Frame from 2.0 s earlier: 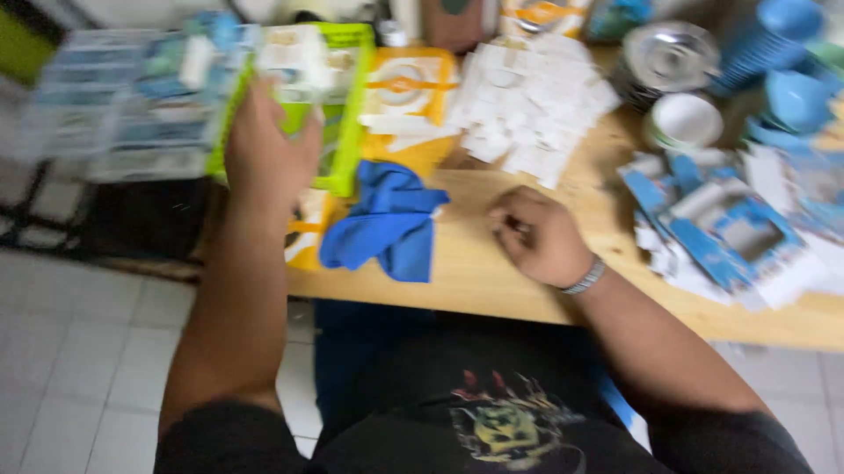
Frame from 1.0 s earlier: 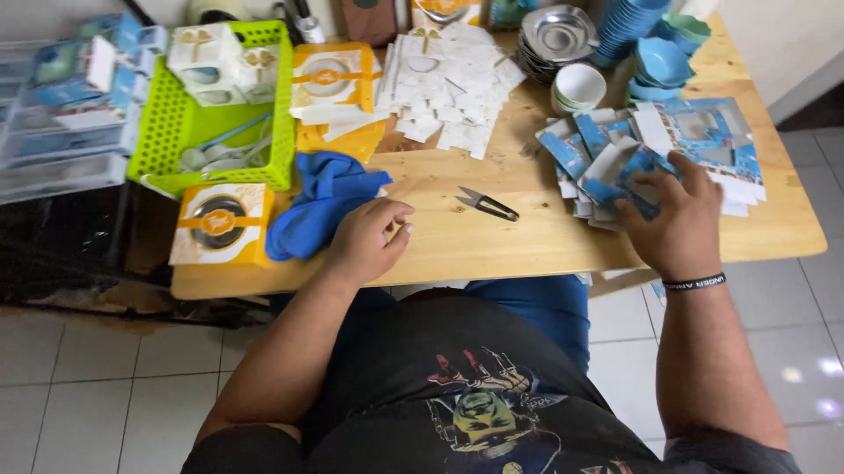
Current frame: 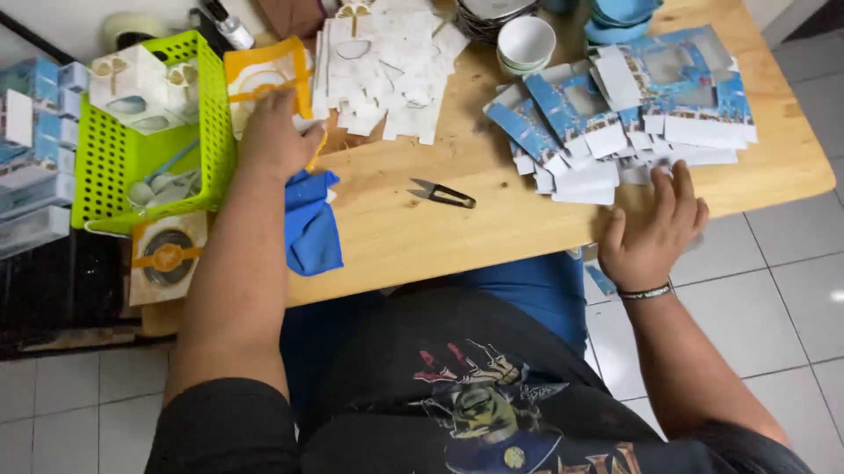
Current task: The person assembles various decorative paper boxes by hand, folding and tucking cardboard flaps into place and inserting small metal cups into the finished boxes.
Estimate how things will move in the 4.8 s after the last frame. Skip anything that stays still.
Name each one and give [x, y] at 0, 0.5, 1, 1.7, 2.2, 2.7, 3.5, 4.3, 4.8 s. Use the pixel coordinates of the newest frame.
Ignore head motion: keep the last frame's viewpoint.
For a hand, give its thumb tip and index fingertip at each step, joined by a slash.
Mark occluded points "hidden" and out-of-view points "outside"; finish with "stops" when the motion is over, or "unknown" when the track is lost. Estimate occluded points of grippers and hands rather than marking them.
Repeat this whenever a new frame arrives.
orange and white window box: [268, 84] [253, 74] [224, 67] [347, 118] [375, 138] [389, 128] [378, 99] [317, 139] [350, 174]
left hand: [323, 122]/[290, 86] [284, 98]/[274, 77] [142, 41]/[153, 46] [346, 171]/[316, 142] [385, 209]/[357, 142] [360, 190]/[368, 152] [344, 173]/[295, 122] [305, 153]/[314, 148] [342, 171]/[303, 126]
right hand: [618, 209]/[654, 171] [596, 201]/[612, 179] [394, 122]/[386, 118] [415, 135]/[404, 101] [419, 125]/[406, 101] [430, 120]/[420, 87] [436, 121]/[419, 93] [406, 190]/[419, 185] [359, 172]/[379, 95]

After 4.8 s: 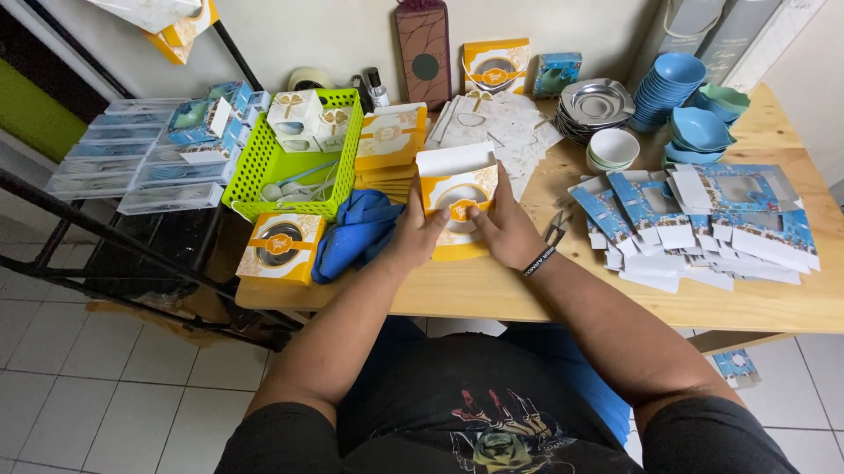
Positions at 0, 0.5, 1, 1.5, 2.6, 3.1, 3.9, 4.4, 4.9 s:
orange and white window box: [459, 205] [465, 210] [462, 206] [454, 205] [458, 215] [464, 228] [469, 206] stops
left hand: [448, 204]/[424, 167] [438, 195]/[448, 211] [432, 199]/[441, 208] [425, 195]/[415, 172] [438, 209]/[424, 170] [431, 207]/[435, 185] [447, 179]/[454, 164] [444, 173]/[446, 148] [448, 171]/[452, 150]
right hand: [468, 205]/[496, 154] [498, 189]/[497, 194] [486, 203]/[485, 173] [500, 205]/[507, 158] [500, 199]/[500, 162] [490, 202]/[478, 180] [502, 166]/[497, 156] [501, 168]/[491, 177] [487, 185]/[485, 180]

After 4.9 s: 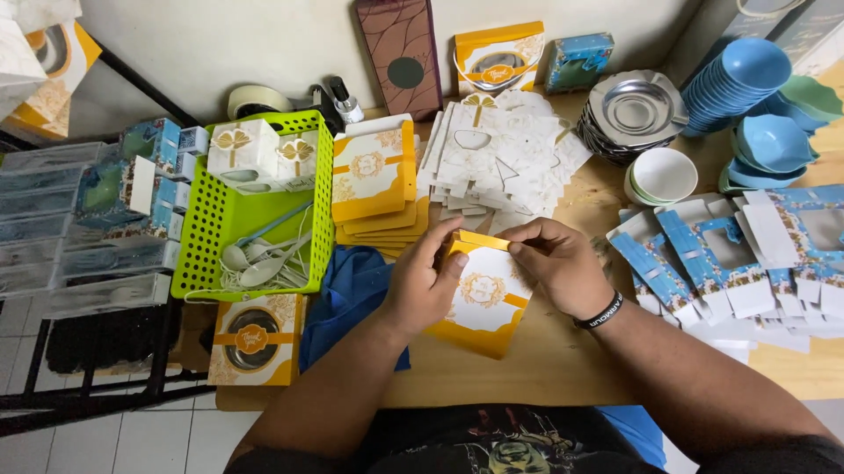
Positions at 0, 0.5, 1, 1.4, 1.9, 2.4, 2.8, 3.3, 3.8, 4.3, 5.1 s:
orange and white window box: [483, 291] [478, 301] [473, 297] [487, 297] [482, 285] [482, 283] [489, 269] [473, 282] [479, 288] [478, 289] [487, 256]
left hand: [458, 253]/[460, 220] [454, 246]/[464, 229] [436, 246]/[448, 235] [449, 240]/[450, 239] [435, 224]/[450, 234] [451, 236]/[447, 215] [462, 232]/[454, 203] [449, 239]/[452, 207] [457, 243]/[462, 211] [457, 243]/[445, 215] [513, 298]/[482, 220]
right hand: [506, 249]/[503, 242] [501, 263]/[498, 257] [491, 275]/[486, 252] [499, 260]/[490, 240] [509, 247]/[502, 232] [508, 244]/[503, 229] [514, 238]/[506, 220] [504, 228]/[494, 229] [499, 246]/[497, 237] [501, 240]/[501, 236] [518, 236]/[517, 228]

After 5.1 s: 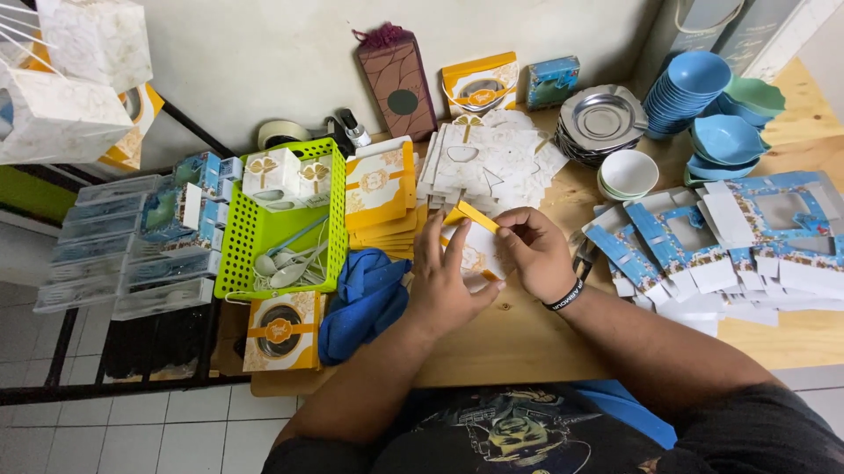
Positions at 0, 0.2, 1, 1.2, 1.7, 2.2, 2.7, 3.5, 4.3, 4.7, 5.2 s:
orange and white window box: [475, 250] [475, 253] [471, 258] [469, 260] [471, 259] [468, 272] [469, 283] [459, 265] [471, 267] [472, 277] [472, 280]
left hand: [498, 284]/[466, 218] [503, 297]/[473, 226] [498, 294]/[466, 233] [499, 294]/[465, 233] [502, 293]/[469, 230] [465, 256]/[446, 211] [453, 252]/[451, 221] [417, 237]/[422, 236] [432, 244]/[434, 217] [438, 245]/[442, 211] [440, 247]/[444, 211]
right hand: [502, 233]/[501, 226] [501, 236]/[495, 228] [493, 244]/[488, 233] [490, 242]/[489, 233] [492, 243]/[492, 233] [493, 234]/[492, 222] [491, 248]/[476, 242] [483, 251]/[481, 222] [503, 233]/[500, 207] [502, 231]/[500, 227] [496, 235]/[501, 232]

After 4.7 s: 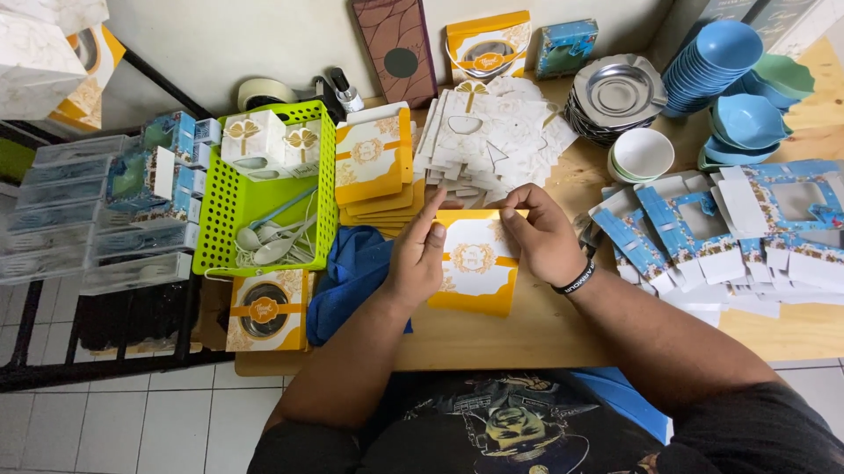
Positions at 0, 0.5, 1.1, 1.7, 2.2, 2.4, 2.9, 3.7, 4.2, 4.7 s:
orange and white window box: [472, 259] [472, 263] [473, 269] [475, 275] [471, 277] [473, 267] [474, 240] [472, 242] [472, 248] [457, 235]
left hand: [438, 225]/[443, 188] [440, 227]/[445, 188] [443, 229]/[451, 191] [447, 232]/[455, 193] [453, 234]/[457, 208] [470, 240]/[449, 204] [497, 278]/[464, 204] [493, 279]/[479, 217] [495, 281]/[470, 225] [486, 264]/[444, 205]
right hand: [505, 211]/[502, 206] [499, 215]/[504, 213] [489, 231]/[492, 227] [484, 232]/[494, 235] [489, 244]/[491, 239] [493, 235]/[496, 231] [497, 221]/[502, 219] [499, 224]/[498, 216] [488, 228]/[491, 222] [484, 245]/[469, 210]

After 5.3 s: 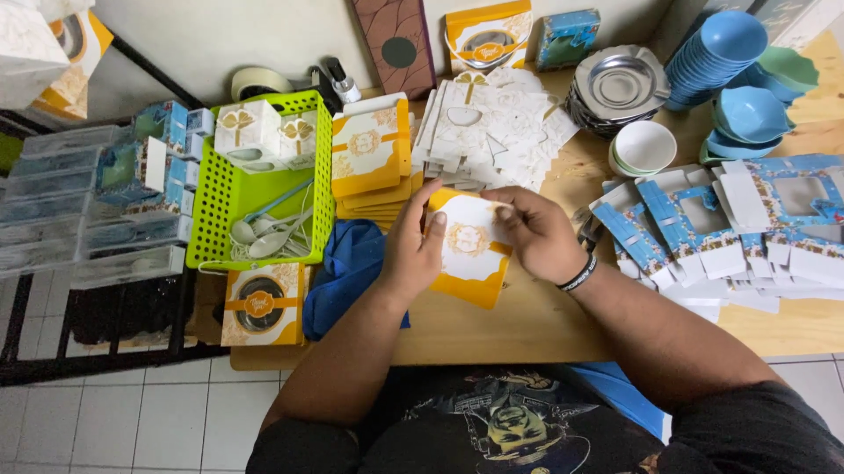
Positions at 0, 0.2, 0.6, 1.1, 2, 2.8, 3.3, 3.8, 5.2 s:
orange and white window box: [468, 245] [468, 254] [499, 198] [471, 229] [474, 208] [465, 237] [455, 237] [448, 218] [486, 232]
left hand: [436, 214]/[437, 182] [428, 214]/[435, 194] [396, 217]/[390, 192] [443, 224]/[440, 200] [432, 217]/[439, 196] [436, 217]/[436, 194] [426, 206]/[429, 186] [370, 212]/[401, 183] [452, 217]/[443, 197]
right hand: [503, 205]/[483, 191] [501, 207]/[483, 197] [559, 176]/[553, 159] [495, 241]/[474, 225] [525, 199]/[500, 187] [524, 191]/[501, 194] [486, 226]/[474, 193] [516, 227]/[494, 217] [518, 195]/[523, 189]

